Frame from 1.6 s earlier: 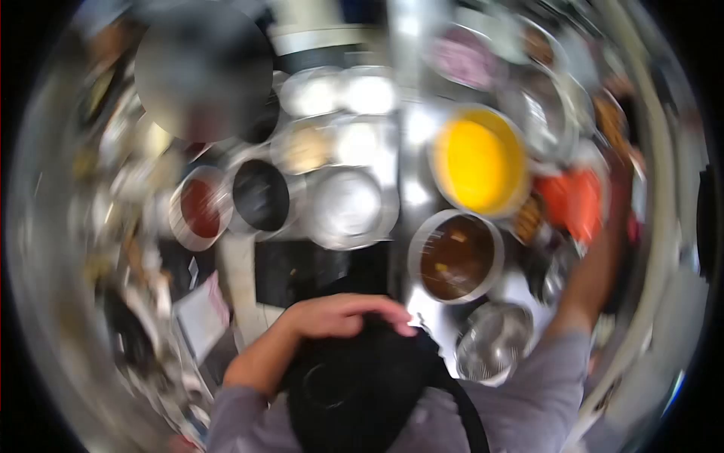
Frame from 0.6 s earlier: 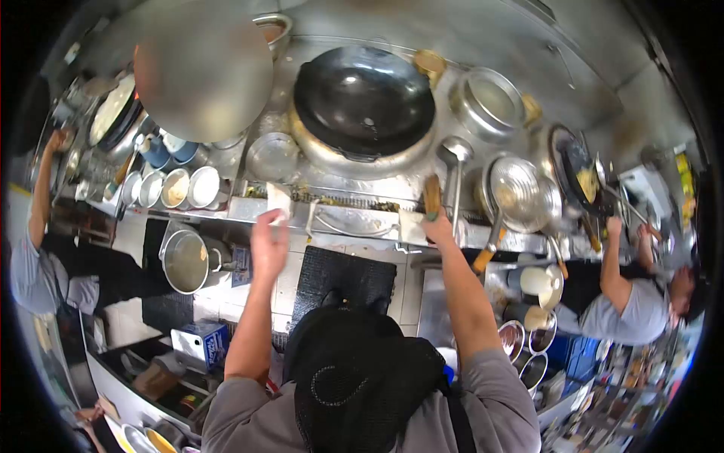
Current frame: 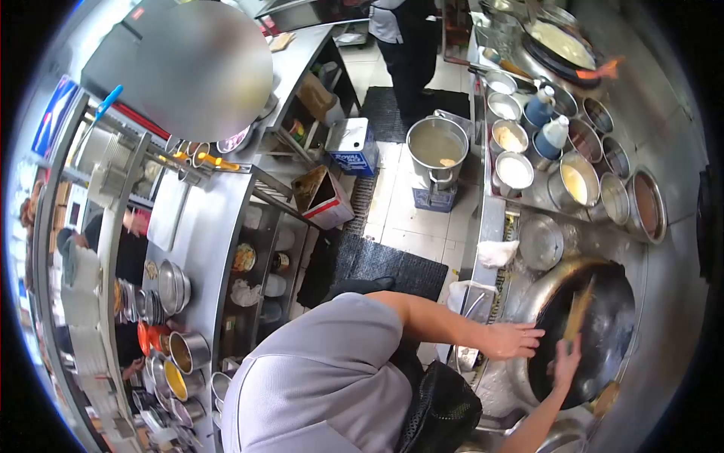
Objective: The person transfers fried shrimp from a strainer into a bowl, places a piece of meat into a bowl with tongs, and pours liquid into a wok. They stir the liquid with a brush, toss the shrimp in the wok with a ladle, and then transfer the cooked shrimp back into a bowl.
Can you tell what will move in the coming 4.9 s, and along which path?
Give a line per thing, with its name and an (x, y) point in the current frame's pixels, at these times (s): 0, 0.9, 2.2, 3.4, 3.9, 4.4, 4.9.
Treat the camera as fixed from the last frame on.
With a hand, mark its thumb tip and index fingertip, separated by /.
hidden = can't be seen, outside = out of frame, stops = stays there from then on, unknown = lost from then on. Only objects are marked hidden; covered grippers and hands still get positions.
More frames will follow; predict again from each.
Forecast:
long metal ladle with wooden handle: (476, 423) (476, 423) hidden hidden hidden (528, 416) (523, 413)
bamboo wok brush: (577, 315) (552, 362) hidden hidden hidden (485, 400) (485, 400)
steel bowl: hidden hidden (175, 242) (200, 206) stops
small steel bowl: hidden hidden (187, 249) (187, 249) (184, 247) (173, 207) (494, 241)
pile of fried shrimp: hidden hidden (175, 235) (201, 199) stops
chopped chili and garlic: hidden hidden hidden (175, 243) (180, 245) (171, 205) (505, 226)
left hand: (513, 353)/(532, 350) (511, 358)/(535, 357) (168, 250)/(170, 257) (200, 217)/(204, 218) (180, 247)/(187, 252) (173, 219)/(181, 221) (464, 243)/(471, 227)
right hand: (567, 345)/(577, 338) (557, 383)/(566, 371) (467, 331)/(483, 335) (481, 369)/(500, 377) (492, 386)/(512, 395) (492, 411)/(513, 420) (482, 441)/(506, 440)

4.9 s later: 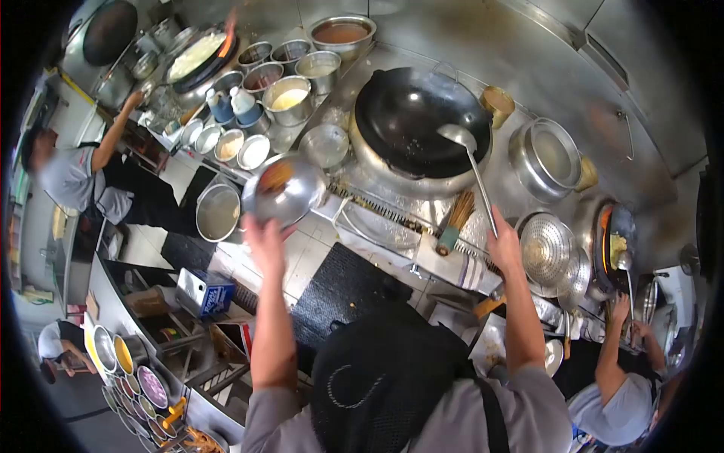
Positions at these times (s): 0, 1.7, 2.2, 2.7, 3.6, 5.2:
long metal ladle with wooden handle: (481, 187) (471, 159) (473, 143) (444, 171) (473, 174) (498, 190)
steel bowl: (207, 445) (207, 445) (212, 446) (215, 427) (378, 124) hidden
small steel bowl: (283, 191) outside outside outside hidden hidden
pile of fried shrimp: (201, 443) (201, 443) (205, 443) (207, 420) (390, 119) (421, 140)
chopped chili and garlic: (275, 178) hidden (417, 129) stops
left hand: (271, 218)/(262, 209) outside (216, 444)/(221, 443) (229, 427)/(230, 424) (361, 146)/(357, 140) (239, 281)/(238, 277)
right hand: (491, 229)/(496, 203) (504, 196)/(494, 174) (465, 162)/(464, 162) (449, 197)/(453, 182) (492, 212)/(492, 190) (527, 218)/(519, 194)

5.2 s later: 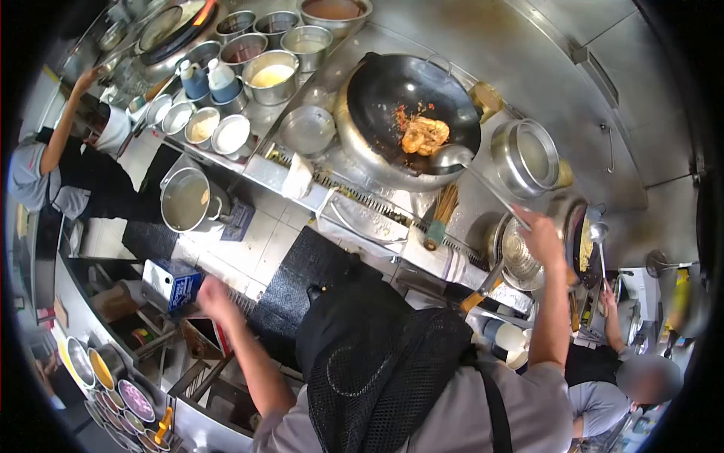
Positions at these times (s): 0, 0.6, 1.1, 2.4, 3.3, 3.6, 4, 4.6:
black wok: (413, 114) (413, 114) (418, 115) (418, 125) (402, 139) (395, 149) (412, 137) (407, 147)
long metal ladle with wooden handle: (492, 191) (440, 138) (468, 178) (481, 193) (455, 225) (448, 189) (455, 201) (457, 219)
white cloth: (297, 179) (330, 169) (391, 177) (385, 147) (366, 197) (357, 229) (373, 177) (366, 206)
pile of fried shrimp: (424, 136) (416, 108) (421, 103) (424, 123) (403, 128) (415, 99) (404, 129) (411, 133)
left hand: (219, 282)/(216, 277) (335, 158)/(332, 153) (402, 162)/(405, 163) (384, 132)/(397, 142) (385, 179)/(387, 179) (377, 220)/(376, 214) (390, 175)/(389, 176) (386, 190)/(385, 189)
right hand: (523, 224)/(517, 201) (452, 168)/(455, 150) (482, 229)/(488, 208) (481, 241)/(490, 221) (488, 273)/(486, 246) (462, 238)/(467, 213) (488, 246)/(483, 218) (495, 260)/(488, 232)

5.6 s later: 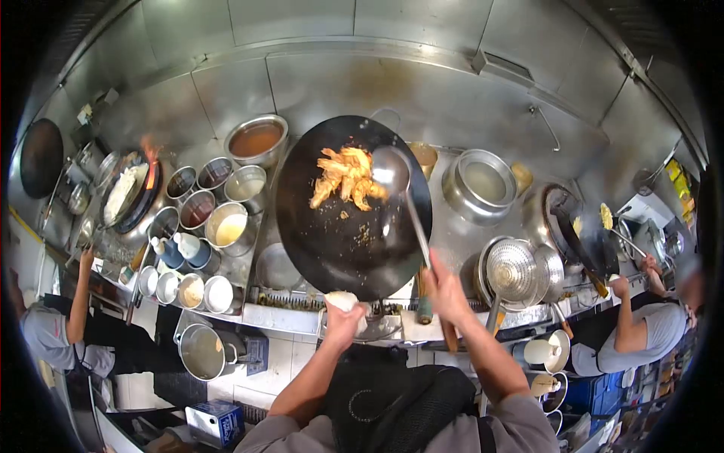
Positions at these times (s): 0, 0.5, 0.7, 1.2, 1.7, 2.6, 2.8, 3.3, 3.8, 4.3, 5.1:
black wok: (353, 207) (370, 236) (365, 236) (358, 249) (351, 223) (362, 241) (357, 227) (365, 221) (360, 211) stops
long metal ladle with wooden handle: (419, 232) (386, 273) (395, 270) (400, 282) (404, 287) (410, 274) (410, 282) (403, 251) (397, 261) (300, 402) hidden
white cloth: (345, 306) (346, 293) (344, 296) (339, 307) (320, 297) (344, 306) (335, 300) (336, 289) (329, 299) (263, 412) outside
pile of fried shrimp: (347, 178) (353, 232) (360, 219) (369, 237) (372, 248) (374, 223) (376, 242) (362, 194) (333, 224) (231, 435) hidden
chopped chili and garlic: hidden hidden hidden (339, 241) (337, 203) hidden hidden hidden hidden hidden hidden
left hand: (359, 303)/(346, 287) (358, 294)/(358, 292) (357, 292)/(356, 292) (349, 291)/(348, 292) (333, 297)/(324, 286) (355, 296)/(352, 293) (346, 300)/(340, 290) (345, 289)/(340, 278) (324, 282)/(333, 284) (247, 414)/(248, 403) outside
right hand: (427, 272)/(433, 248) (402, 280)/(399, 282) (414, 280)/(408, 278) (420, 295)/(419, 296) (423, 301)/(421, 300) (429, 291)/(419, 282) (428, 297)/(423, 293) (428, 269)/(418, 262) (427, 275)/(413, 264) (330, 396)/(309, 393) unknown

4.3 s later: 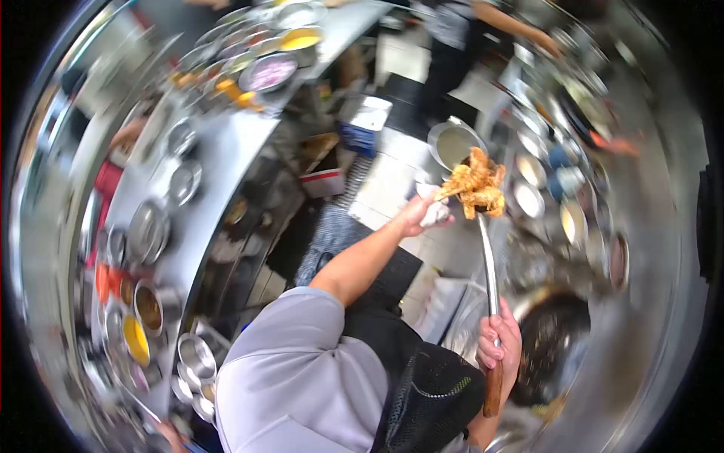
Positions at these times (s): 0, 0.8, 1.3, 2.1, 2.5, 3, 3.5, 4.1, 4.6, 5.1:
long metal ladle with wooden handle: (491, 277) (174, 161) (171, 169) (176, 164) (169, 164) (167, 157) (156, 160) (449, 226) (541, 429) (532, 439)
white cloth: (432, 206) (198, 244) (190, 262) (200, 234) (196, 236) (200, 198) (187, 151) (366, 223) (490, 277) (502, 280)
pile of fried shrimp: (475, 185) (150, 152) (151, 174) (157, 180) (157, 180) (157, 180) (157, 180) hidden hidden hidden
left hand: (436, 190)/(445, 195) (203, 234)/(209, 232) (194, 251)/(199, 250) (207, 223)/(208, 223) (203, 225)/(204, 225) (203, 185)/(213, 183) (187, 143)/(191, 142) (367, 224)/(379, 213) (480, 280)/(492, 271) (488, 280)/(504, 264)
right hand: (497, 314)/(494, 290) (182, 161)/(182, 159) (180, 179)/(181, 166) (196, 168)/(183, 157) (190, 172)/(178, 158) (189, 166)/(175, 152) (191, 167)/(172, 158) (424, 273)/(451, 251) (529, 427)/(538, 432) (514, 438)/(524, 444)

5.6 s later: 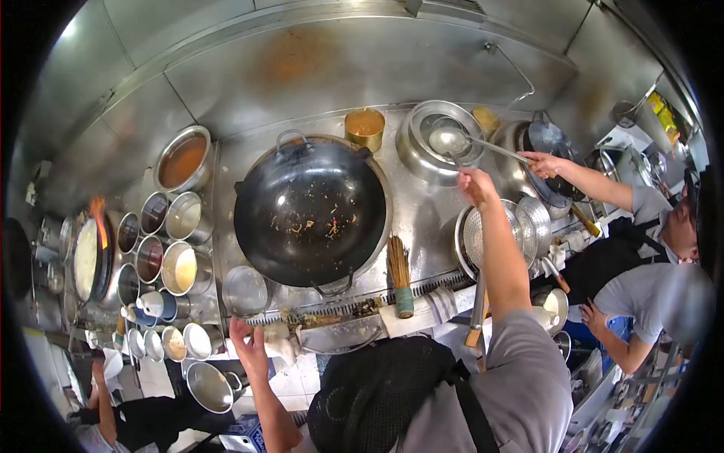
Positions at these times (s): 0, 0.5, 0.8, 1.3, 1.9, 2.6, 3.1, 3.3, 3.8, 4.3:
black wok: (310, 213) (310, 213) (310, 213) (310, 213) (310, 213) (314, 214) (316, 213) (314, 217) (315, 223) (283, 264)
long metal ladle with wooden handle: (457, 163) (428, 201) (455, 174) (466, 169) (424, 203) (452, 154) (457, 157) (463, 165) (436, 215) (295, 307)
left hand: (260, 327)/(234, 314) (349, 186)/(335, 180) (306, 219)/(304, 203) (258, 259)/(254, 245) (354, 189)/(344, 187) (355, 281)/(348, 280) (346, 292)/(341, 286) (347, 291)/(342, 284) (342, 293)/(338, 286) (328, 345)/(311, 336)
right hand: (459, 167)/(459, 171) (456, 222)/(447, 206) (461, 197)/(461, 173) (465, 172)/(464, 173) (446, 225)/(441, 206) (456, 179)/(461, 158) (460, 161)/(460, 162) (464, 166)/(467, 169) (455, 219)/(447, 213) (359, 286)/(366, 265)

